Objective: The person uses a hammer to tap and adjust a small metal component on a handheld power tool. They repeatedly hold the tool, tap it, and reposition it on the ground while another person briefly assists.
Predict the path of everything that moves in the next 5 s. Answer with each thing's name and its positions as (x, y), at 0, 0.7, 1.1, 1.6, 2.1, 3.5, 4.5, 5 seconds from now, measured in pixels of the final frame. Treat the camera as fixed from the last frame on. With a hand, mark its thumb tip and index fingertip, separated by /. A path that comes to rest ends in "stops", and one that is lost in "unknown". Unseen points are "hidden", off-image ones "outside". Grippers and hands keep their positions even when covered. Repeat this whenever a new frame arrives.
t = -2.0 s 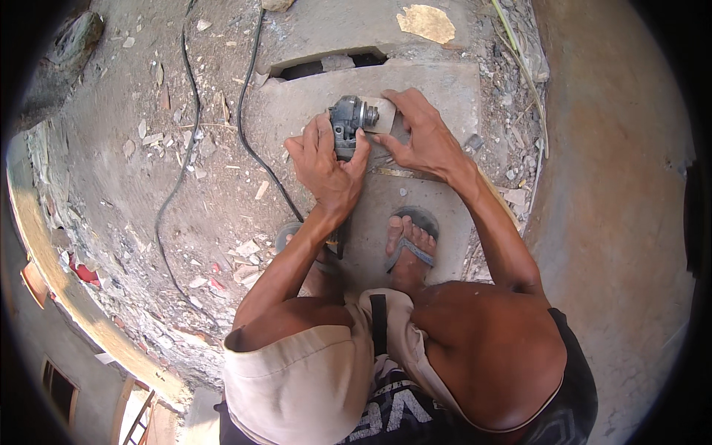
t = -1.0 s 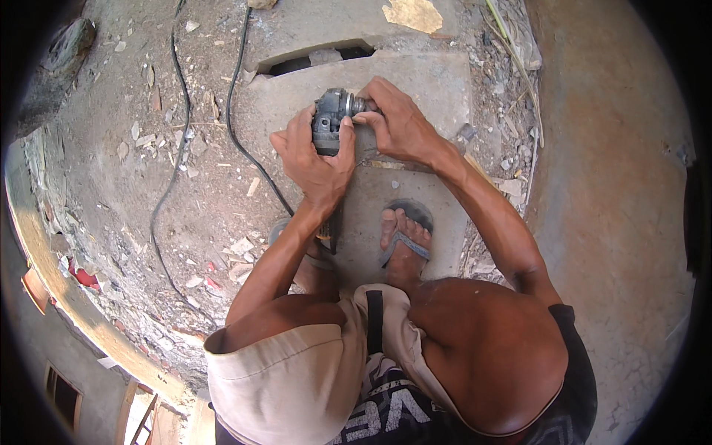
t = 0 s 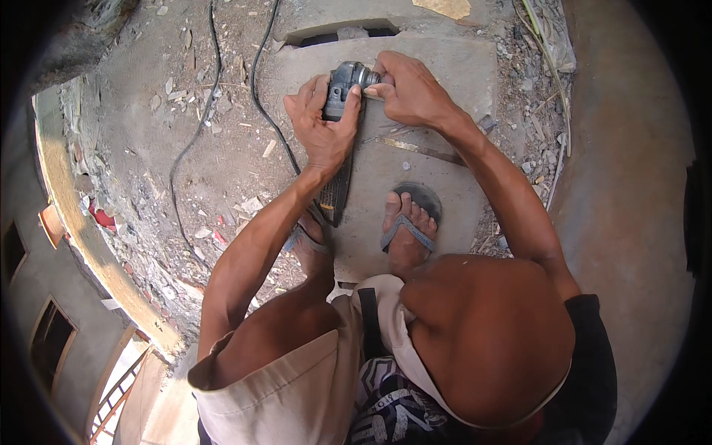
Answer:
dark grey angle grinder: (338, 100) (343, 99) (346, 100) (345, 100) (345, 101) (346, 127) (342, 133) (346, 128)
left hand: (357, 93)/(337, 79) (364, 96)/(340, 80) (365, 97)/(340, 79) (366, 97)/(339, 80) (365, 98)/(339, 79) (368, 78)/(363, 59) (371, 97)/(375, 77) (365, 98)/(373, 79)
right hand: (374, 89)/(387, 79) (380, 94)/(391, 81) (384, 101)/(392, 87) (414, 109)/(413, 85) (382, 97)/(391, 88) (383, 97)/(392, 83) (378, 95)/(389, 87) (387, 96)/(396, 87)

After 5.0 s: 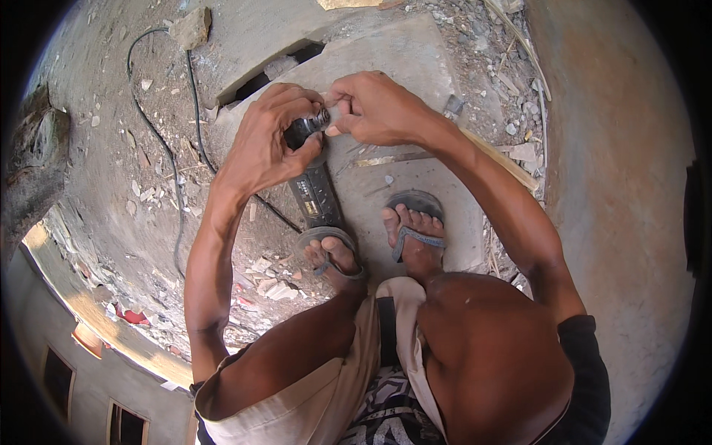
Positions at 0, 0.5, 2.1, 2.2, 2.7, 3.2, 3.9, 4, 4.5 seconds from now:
wooden-handled ball-peen hammer: (485, 148) (485, 148) (404, 109) (390, 108) (389, 108) (389, 111) (384, 107) (372, 98) (345, 94)
left hand: (315, 137)/(314, 113) (317, 129)/(308, 115) (315, 127)/(312, 76) (314, 129)/(310, 78) (314, 130)/(309, 77) (315, 129)/(309, 78) (324, 127)/(308, 80) stops
right hand: (336, 122)/(341, 107) (459, 157)/(470, 128) (365, 81)/(371, 99) (363, 87)/(372, 102) (363, 88)/(371, 102) (366, 93)/(370, 103) (370, 105)/(344, 72) (366, 104)/(334, 73) (357, 105)/(308, 78)

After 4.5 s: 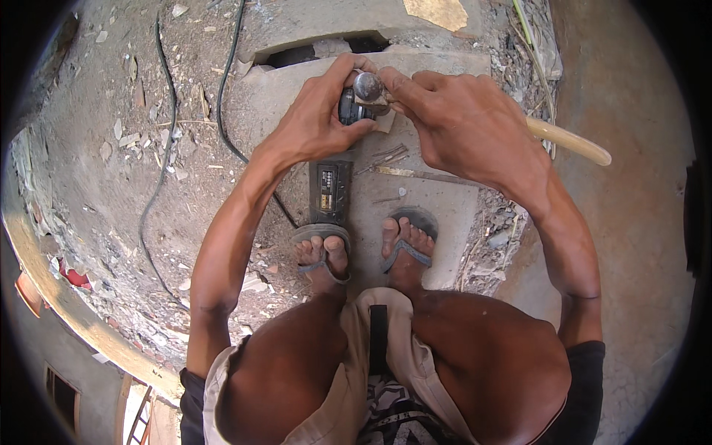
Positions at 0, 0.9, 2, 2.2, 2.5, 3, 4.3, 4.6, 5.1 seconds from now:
wooden-handled ball-peen hammer: (467, 111) (457, 141) (446, 162) (446, 159) (447, 157) (446, 159) (444, 141) (433, 109) (429, 107)
right hand: (424, 116)/(389, 72) (428, 99)/(419, 114) (419, 109)/(407, 116) (424, 104)/(411, 110) (421, 102)/(410, 121) (421, 102)/(412, 120) (418, 99)/(409, 108) (417, 93)/(414, 99) (420, 89)/(413, 95)

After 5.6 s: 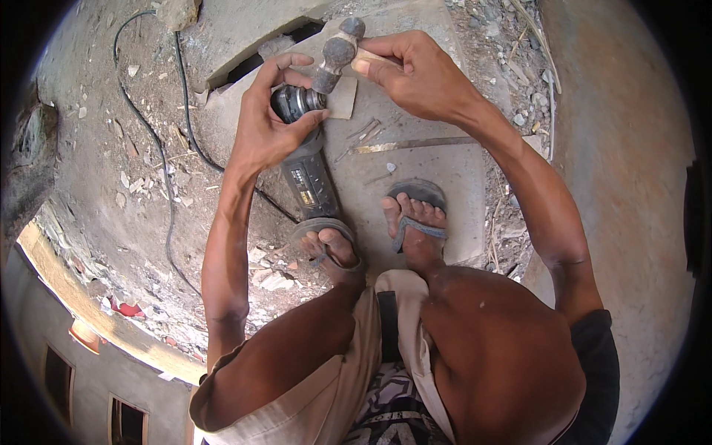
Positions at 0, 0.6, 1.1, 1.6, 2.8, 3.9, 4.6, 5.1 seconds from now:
dark grey angle grinder: (304, 162) (305, 163) (304, 162) (303, 164) (302, 164) (315, 180) (290, 133) (292, 110)
wooden-handled ball-peen hammer: (387, 69) (388, 72) (386, 75) (387, 68) (415, 92) (454, 100) (449, 83) (449, 83)
left hand: (326, 115)/(312, 63) (324, 111)/(311, 61) (325, 113)/(312, 64) (323, 113)/(309, 61) (326, 110)/(312, 62) (322, 105)/(307, 88) (310, 114)/(279, 85) (291, 112)/(281, 86)
right hand: (363, 61)/(370, 71) (361, 67)/(366, 76) (362, 62)/(365, 71) (362, 62)/(372, 73) (362, 61)/(368, 69) (419, 70)/(428, 61) (334, 111)/(323, 85) (331, 115)/(324, 90)

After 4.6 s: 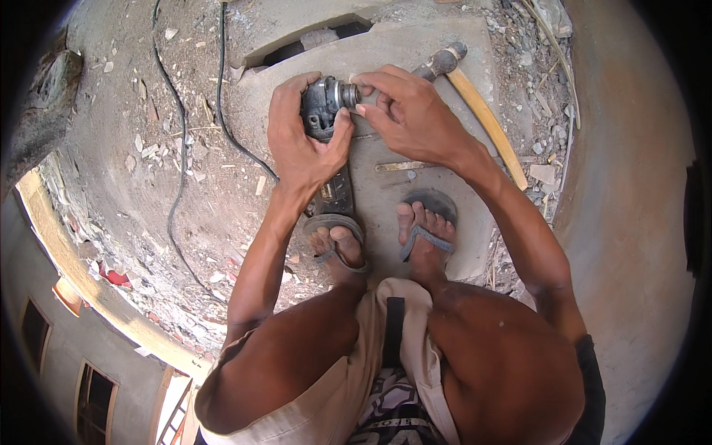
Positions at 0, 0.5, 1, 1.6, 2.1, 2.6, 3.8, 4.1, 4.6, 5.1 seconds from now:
dark grey angle grinder: (322, 125) (328, 102) (331, 99) (328, 129) (326, 129) (327, 128) (324, 128) stops
thin metal nail: hidden hidden hidden hidden hidden hidden hidden hidden (378, 138) (395, 135)
left hand: (344, 110)/(319, 76) (327, 104)/(321, 77) (319, 102)/(319, 76) (352, 124)/(307, 100) stops
right hand: (368, 111)/(361, 84) (364, 114)/(361, 88) (363, 99)/(362, 82) (369, 107)/(360, 81) (365, 109)/(361, 85) (363, 108)/(356, 82) (359, 103)/(366, 91) (361, 108)/(364, 90) (402, 138)/(397, 133) (422, 139)/(423, 134)

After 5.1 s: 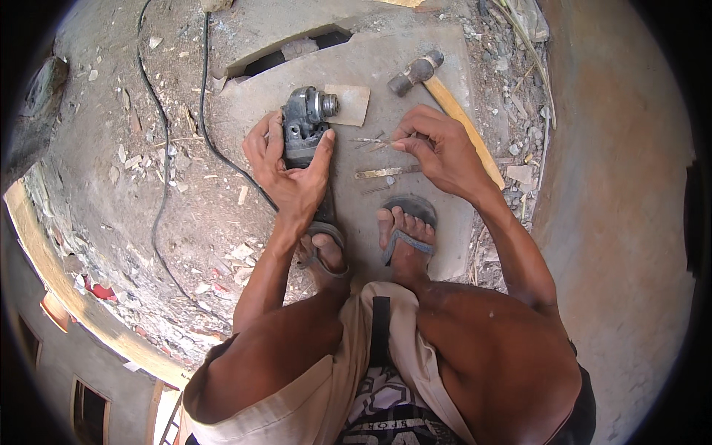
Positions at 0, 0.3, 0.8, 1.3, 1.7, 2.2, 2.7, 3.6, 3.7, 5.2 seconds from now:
dark grey angle grinder: (303, 139) (305, 138) (306, 137) (305, 136) (306, 134) (306, 135) (300, 135) (317, 127) (316, 128) (339, 92)
small beige tile piece: (348, 105) (348, 105) (348, 105) (348, 105) (348, 105) (348, 105) (347, 103) (351, 104) (349, 104) (357, 84)
thin metal nail: (374, 141) (378, 141) (383, 89) (358, 72) (348, 95) (364, 91) hidden hidden hidden hidden
left hand: (329, 135)/(286, 110) (329, 135)/(288, 110) (332, 136)/(290, 111) (334, 135)/(289, 110) (333, 135)/(290, 111) (332, 136)/(290, 113) (327, 135)/(286, 111) (336, 129)/(291, 106) (335, 128)/(290, 106) (360, 111)/(313, 87)
right hand: (401, 145)/(402, 140) (400, 150)/(399, 148) (412, 130)/(397, 109) (354, 84)/(371, 91) (336, 113)/(356, 105) (346, 107)/(351, 99) (356, 124)/(352, 85) (363, 114)/(359, 82) (361, 114)/(358, 82) (367, 86)/(371, 74)

